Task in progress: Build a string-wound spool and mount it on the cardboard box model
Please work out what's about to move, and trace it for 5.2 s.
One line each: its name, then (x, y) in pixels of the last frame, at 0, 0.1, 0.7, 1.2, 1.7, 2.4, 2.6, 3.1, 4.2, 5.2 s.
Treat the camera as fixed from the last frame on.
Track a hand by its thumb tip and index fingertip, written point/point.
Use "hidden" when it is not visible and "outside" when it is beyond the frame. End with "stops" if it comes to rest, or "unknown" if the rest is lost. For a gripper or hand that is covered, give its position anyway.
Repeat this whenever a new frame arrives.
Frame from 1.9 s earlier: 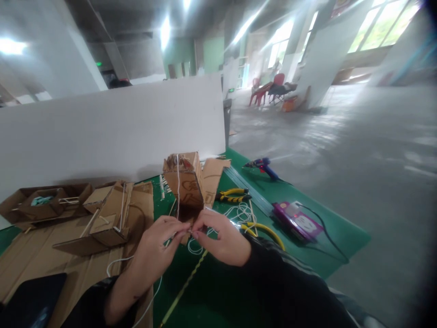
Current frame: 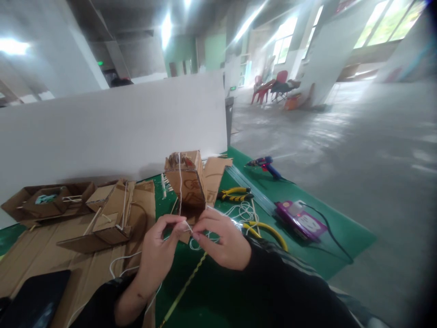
white string: (189, 229) (188, 230) (190, 231) (188, 233) (190, 233) (199, 230) (197, 230) (195, 232) (197, 240) (198, 231)
left hand: (184, 223)/(183, 221) (183, 221)/(183, 220) (187, 226)/(187, 224) (187, 227)/(186, 222) (189, 228)/(188, 228) (198, 233)/(195, 236) (193, 231)/(192, 231) (191, 230)/(194, 230) (192, 238)/(195, 243) (199, 235)/(196, 230)
right hand: (196, 233)/(192, 238) (195, 235)/(190, 239) (196, 236)/(191, 242) (194, 242)/(188, 251) (197, 239)/(190, 246) (203, 221)/(203, 228) (203, 224)/(204, 231) (199, 229)/(199, 236) (194, 243)/(195, 250) (201, 226)/(200, 232)

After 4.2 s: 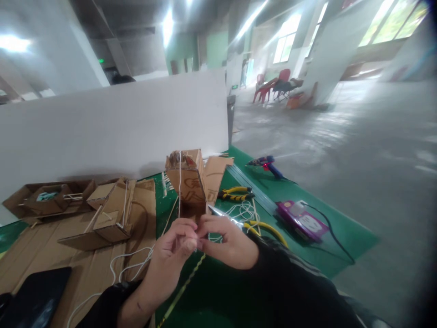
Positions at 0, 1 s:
white string: (198, 240) (198, 230)
left hand: (193, 237)/(195, 242) (200, 234)/(197, 229)
right hand: (195, 243)/(196, 249) (202, 225)/(201, 232)

